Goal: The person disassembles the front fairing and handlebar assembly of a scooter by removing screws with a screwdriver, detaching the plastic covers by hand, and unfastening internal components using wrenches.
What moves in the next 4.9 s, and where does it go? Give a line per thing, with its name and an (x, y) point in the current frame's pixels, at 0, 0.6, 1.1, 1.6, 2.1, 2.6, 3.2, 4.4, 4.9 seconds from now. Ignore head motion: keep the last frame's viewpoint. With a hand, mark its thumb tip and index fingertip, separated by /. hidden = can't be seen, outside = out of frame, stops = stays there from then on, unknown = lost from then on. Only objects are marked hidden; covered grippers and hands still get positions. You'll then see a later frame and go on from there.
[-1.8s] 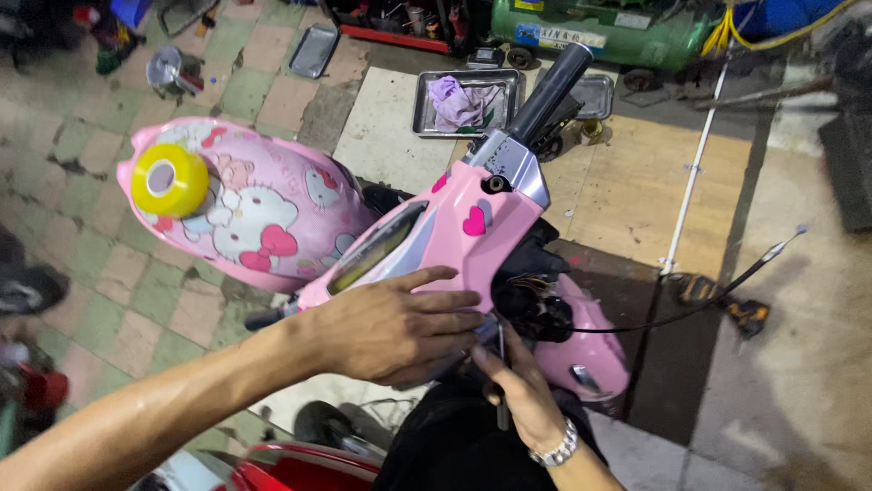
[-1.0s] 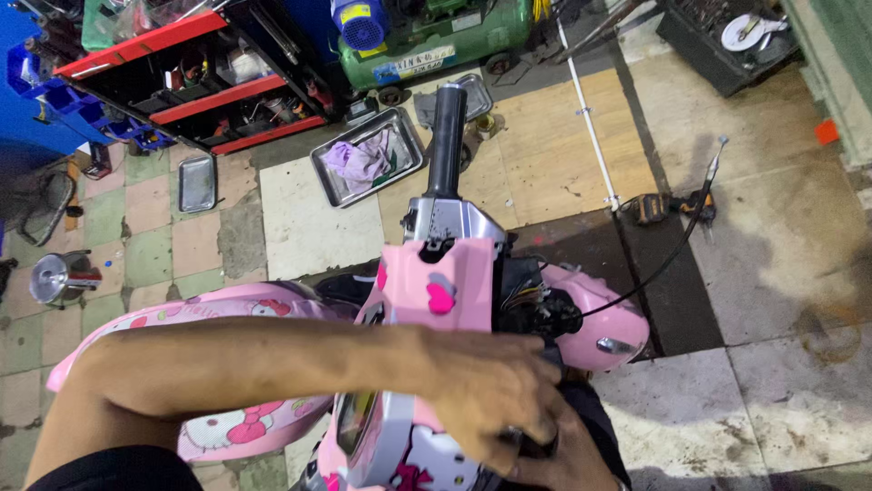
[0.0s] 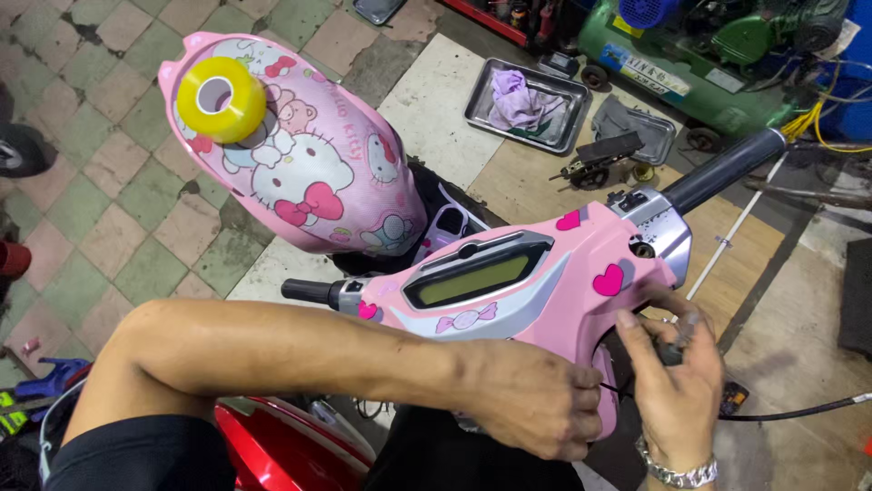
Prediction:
pink Hello Kitty handlebar cover: (511, 303) (500, 336) (506, 341) (506, 364) (511, 326) (488, 320) (495, 335) (497, 317) (498, 326)
screwdriver: (677, 341) (686, 372) (645, 359) hidden hidden hidden hidden (508, 480) (438, 457)
left hand: (551, 443)/(561, 422) (449, 240)/(450, 209) (404, 283)/(387, 291) (397, 285)/(384, 300) (354, 392)/(379, 383) (381, 424)/(394, 392) (343, 397)/(361, 402) (350, 375)/(367, 362) (320, 365)/(342, 355)
right hand: (618, 319)/(655, 285) (639, 340)/(636, 335) (603, 336)/(618, 311) (612, 370)/(628, 331) (618, 319)/(635, 288) (576, 307)/(583, 283) (584, 315)/(591, 302) outside/(504, 454) (426, 470)/(440, 437)

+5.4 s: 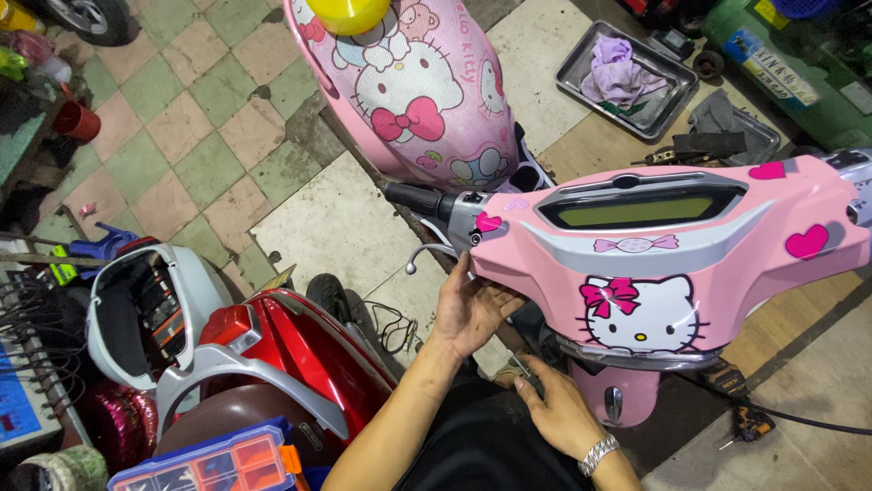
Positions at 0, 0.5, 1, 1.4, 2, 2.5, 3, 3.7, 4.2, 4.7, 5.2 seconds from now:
pink Hello Kitty handlebar cover: (640, 248) (646, 229) (642, 219) (657, 225) (694, 259) (703, 263) (692, 262) (691, 264) (691, 269) (688, 271) (677, 268)
screwdriver: (530, 378) (530, 374) (535, 376) (519, 319) hidden hidden hidden hidden hidden hidden hidden
left hand: (462, 252)/(509, 253) (477, 261)/(513, 274) (464, 267)/(490, 273) (494, 277)/(501, 263) (546, 307)/(549, 294) (540, 308)/(545, 295) (542, 310)/(541, 298) (534, 310)/(536, 295) (535, 317)/(536, 298) (541, 320)/(542, 305) (550, 319)/(551, 306)
right hand: (518, 382)/(524, 355) (519, 381)/(533, 356) (521, 382)/(533, 361) (517, 325)/(508, 320) (554, 311)/(556, 295) (563, 296)/(558, 294) (563, 300)/(560, 292) (562, 301)/(560, 293) (563, 305)/(560, 302) (560, 307)/(559, 311) (556, 305)/(543, 311)

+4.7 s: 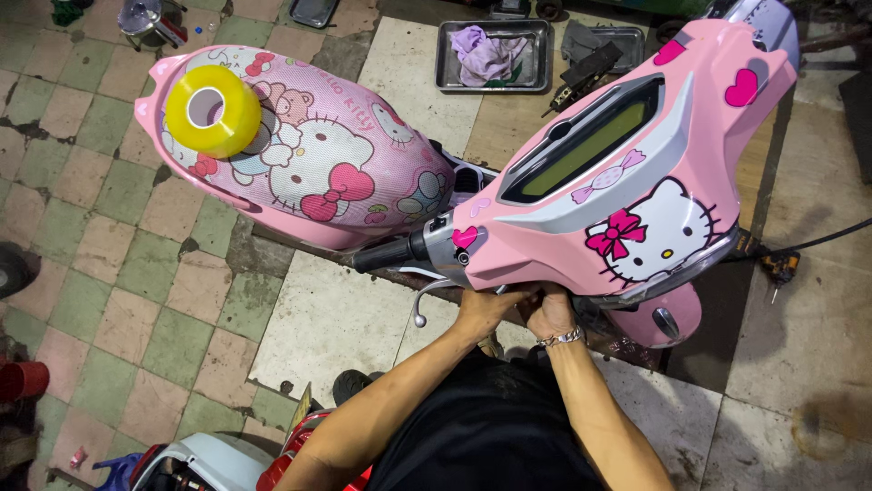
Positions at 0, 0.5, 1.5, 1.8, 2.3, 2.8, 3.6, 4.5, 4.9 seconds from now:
pink Hello Kitty handlebar cover: (613, 177) (591, 182) (573, 173) (582, 175) (582, 171) (586, 171) (594, 174) stops
left hand: (527, 292)/(520, 279) (531, 286)/(526, 275) (536, 290)/(524, 275) (545, 287)/(539, 282) (544, 286)/(532, 274) (543, 281)/(530, 272) (547, 280)/(527, 267) (545, 282)/(531, 274) (543, 288)/(525, 282)
right hand: (539, 270)/(540, 274) (537, 271)/(530, 283) (539, 272)/(514, 264) (540, 272)/(523, 264) (549, 274)/(527, 263) (542, 270)/(530, 257) (547, 267)/(527, 255) (545, 271)/(528, 259) (546, 272)/(524, 261)

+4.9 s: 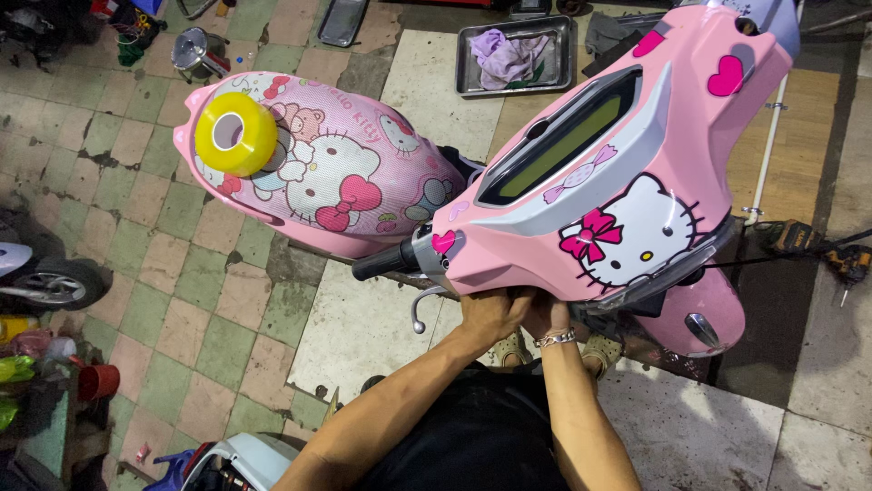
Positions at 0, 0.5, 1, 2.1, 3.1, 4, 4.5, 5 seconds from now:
pink Hello Kitty handlebar cover: (599, 175) (602, 178) (596, 183) (710, 235) stops
screwdriver: hidden hidden hidden (520, 338) (462, 342) (513, 356) hidden hidden
left hand: (534, 289)/(519, 284) (533, 295)/(519, 282) (528, 300)/(521, 287) (431, 349)/(437, 348) (453, 350)/(454, 354) (467, 315)/(466, 315) (476, 356)/(477, 354) (467, 382)/(471, 383)
right hand: (551, 273)/(528, 264) (547, 276)/(524, 264) (553, 283)/(539, 278) (516, 348)/(514, 353) (458, 347)/(462, 356) (508, 348)/(516, 355) (536, 342)/(550, 349) (468, 357)/(482, 348)

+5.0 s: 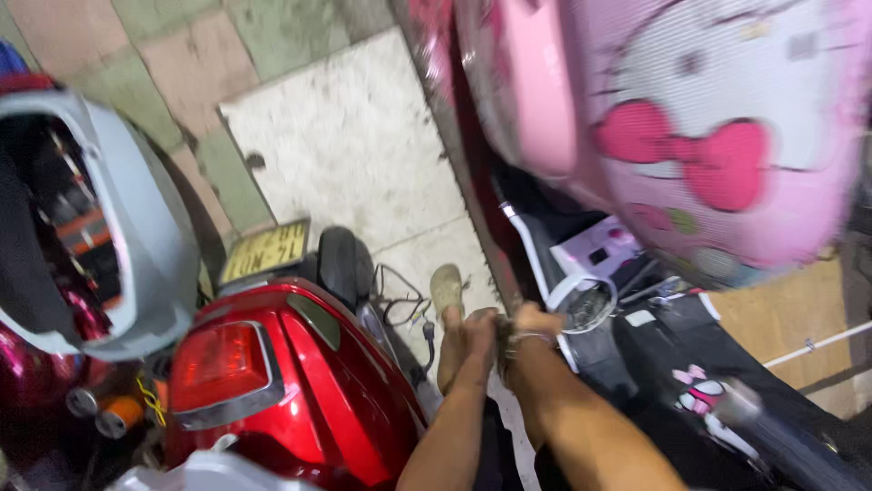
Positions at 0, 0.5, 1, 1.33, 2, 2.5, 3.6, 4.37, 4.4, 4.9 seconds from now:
pink Hello Kitty handlebar cover: (767, 318) (767, 318) outside outside outside outside outside stops
left hand: (492, 312)/(491, 313) (568, 458)/(557, 434) outside outside unknown
right hand: (520, 285)/(545, 287) outside outside unknown

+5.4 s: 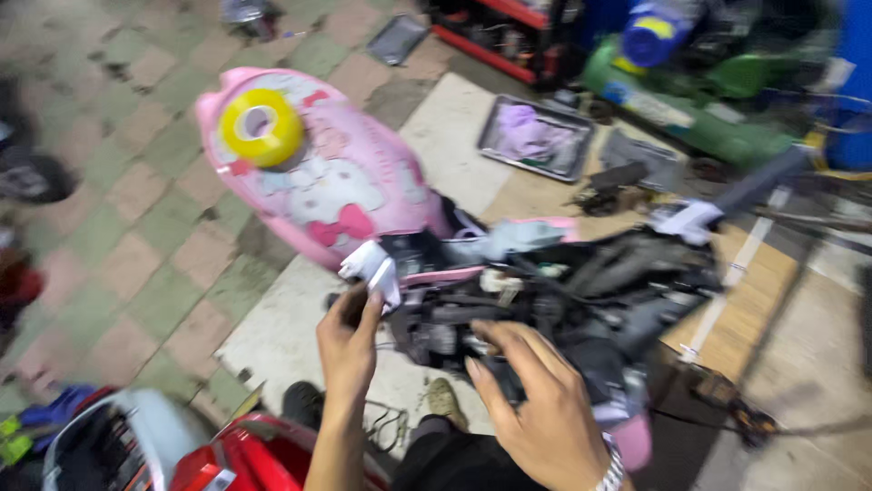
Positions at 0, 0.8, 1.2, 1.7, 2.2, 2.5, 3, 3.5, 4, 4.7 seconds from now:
left hand: (375, 299)/(374, 289) (340, 212)/(334, 204) (601, 481)/(601, 455) outside (850, 377)/(841, 362) (812, 250)/(793, 242) (758, 97)/(740, 98) (638, 48)/(626, 56) (572, 41)/(567, 50) (551, 72)/(547, 77)
right hand: (476, 365)/(484, 322) (429, 473)/(437, 439) outside outside (849, 397)/(830, 372) (833, 260)/(813, 247) (778, 109)/(759, 108) (644, 48)/(640, 51) (594, 11)/(594, 14) outside

